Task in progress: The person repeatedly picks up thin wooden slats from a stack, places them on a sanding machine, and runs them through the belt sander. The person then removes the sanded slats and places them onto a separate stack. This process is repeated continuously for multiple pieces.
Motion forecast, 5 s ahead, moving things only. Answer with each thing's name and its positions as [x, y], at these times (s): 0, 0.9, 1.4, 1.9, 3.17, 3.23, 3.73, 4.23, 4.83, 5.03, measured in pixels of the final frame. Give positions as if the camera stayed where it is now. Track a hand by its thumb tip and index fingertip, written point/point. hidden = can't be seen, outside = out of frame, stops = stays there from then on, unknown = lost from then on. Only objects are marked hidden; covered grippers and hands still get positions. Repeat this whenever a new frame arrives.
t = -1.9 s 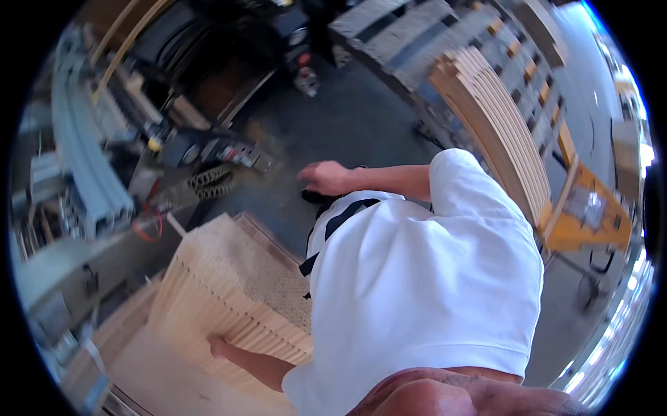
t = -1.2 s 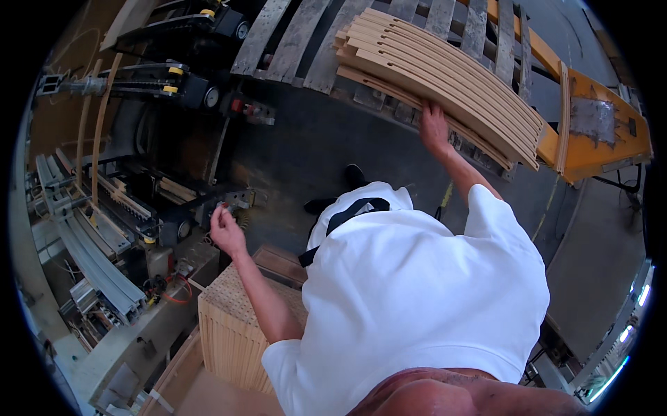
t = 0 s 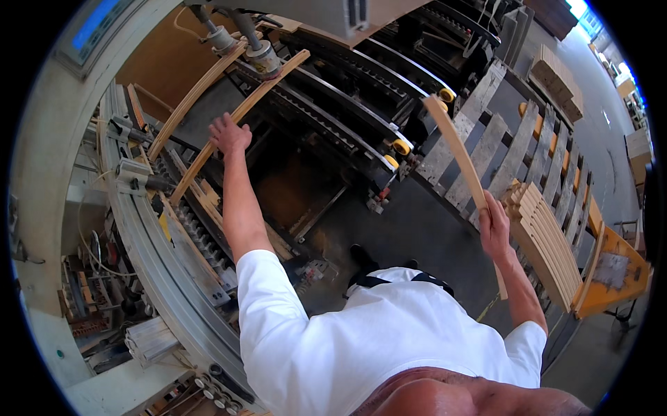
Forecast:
curved wooden slat: [233, 119] [335, 264] [339, 329] [365, 370] outside outside hidden hidden hidden hidden
curved wooden slat: [477, 192] [253, 123] [236, 122] [233, 118] [196, 118] stops
curved wooden slat: hidden hidden hidden hidden hidden hidden [546, 256] [548, 254] [504, 205] [474, 181]
left hand: [242, 126]/[226, 117] [352, 260]/[336, 254] [355, 332]/[344, 335] [387, 372]/[380, 374] outside outside [387, 318]/[381, 311] [398, 266]/[395, 259] [245, 146]/[227, 138] [243, 131]/[227, 120]
right hand: [485, 210]/[485, 192] [232, 142]/[221, 143] [221, 140]/[214, 136] [211, 141]/[202, 128] [401, 296]/[395, 287] [410, 295]/[403, 286] [536, 257]/[543, 248] [547, 272]/[550, 270] [516, 225]/[517, 208] [491, 197]/[487, 178]

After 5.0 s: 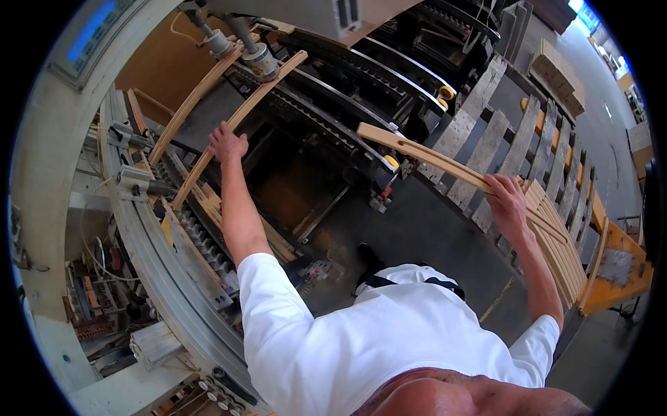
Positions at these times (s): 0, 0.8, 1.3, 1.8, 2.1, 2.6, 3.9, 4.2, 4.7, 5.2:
curved wooden slat: [231, 123] [343, 262] [341, 323] [366, 377] outside outside hidden hidden hidden hidden
curved wooden slat: [475, 180] [249, 133] [231, 123] stops
curved wooden slat: hidden hidden hidden hidden hidden hidden [551, 248] [550, 248] [539, 224] [469, 172]
left hand: [242, 134]/[226, 124] [362, 255]/[349, 243] [355, 330]/[340, 329] [388, 388]/[376, 388] outside outside [333, 391]/[309, 397] [390, 312]/[370, 303] [312, 211]/[292, 203] [241, 136]/[222, 122]
right hand: [493, 196]/[488, 177] [245, 141]/[232, 142] [229, 129]/[226, 128] [227, 125]/[221, 123] [211, 158]/[207, 145] [328, 284]/[322, 283] [543, 250]/[547, 242] [547, 256]/[551, 253] [546, 239]/[549, 225] [485, 187]/[477, 166]

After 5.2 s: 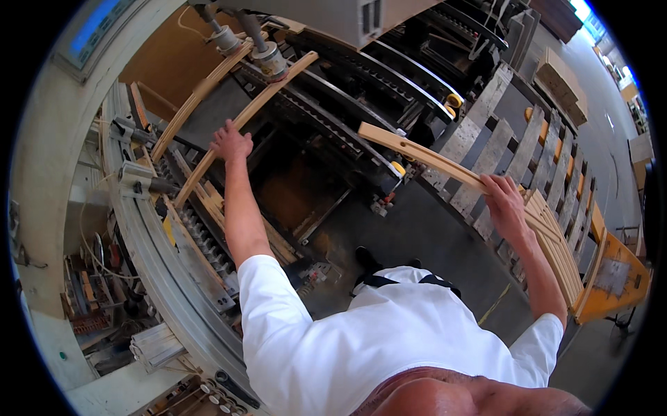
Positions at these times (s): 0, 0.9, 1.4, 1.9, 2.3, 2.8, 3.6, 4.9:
curved wooden slat: [238, 122] [342, 273] [346, 329] [374, 394] outside outside hidden hidden
curved wooden slat: [475, 182] [244, 125] [238, 123] stops
left hand: [246, 135]/[228, 120] [354, 282]/[337, 272] [361, 335]/[346, 336] [394, 402]/[386, 400] outside outside [347, 409]/outside [263, 157]/[242, 151]
right hand: [490, 198]/[483, 177] [241, 133]/[233, 131] [234, 130]/[231, 128] [221, 138]/[210, 123] [281, 247]/[274, 243] [370, 278]/[363, 272] [467, 268]/[463, 258] [542, 229]/[543, 216]

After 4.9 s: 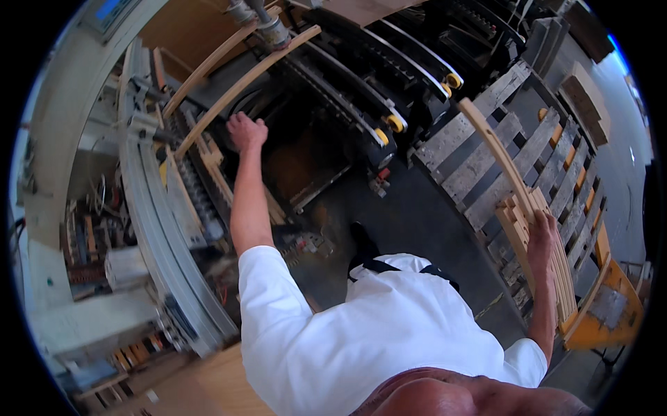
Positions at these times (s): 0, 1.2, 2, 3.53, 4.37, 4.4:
curved wooden slat: [238, 85] [304, 231] [324, 349] [292, 414] hidden hidden
curved wooden slat: [521, 196] [242, 85] [239, 85] hidden [307, 113] [307, 113]
left hand: [259, 120]/[241, 113] [323, 243]/[308, 234] [346, 365]/[344, 364] [330, 388]/[305, 396] [377, 288]/[359, 277] [386, 280]/[369, 266]
right hand: [535, 225]/[537, 211] [251, 88]/[243, 85] [241, 86]/[235, 79] [398, 254]/[392, 246] [546, 271]/[551, 265] [547, 274]/[552, 269]

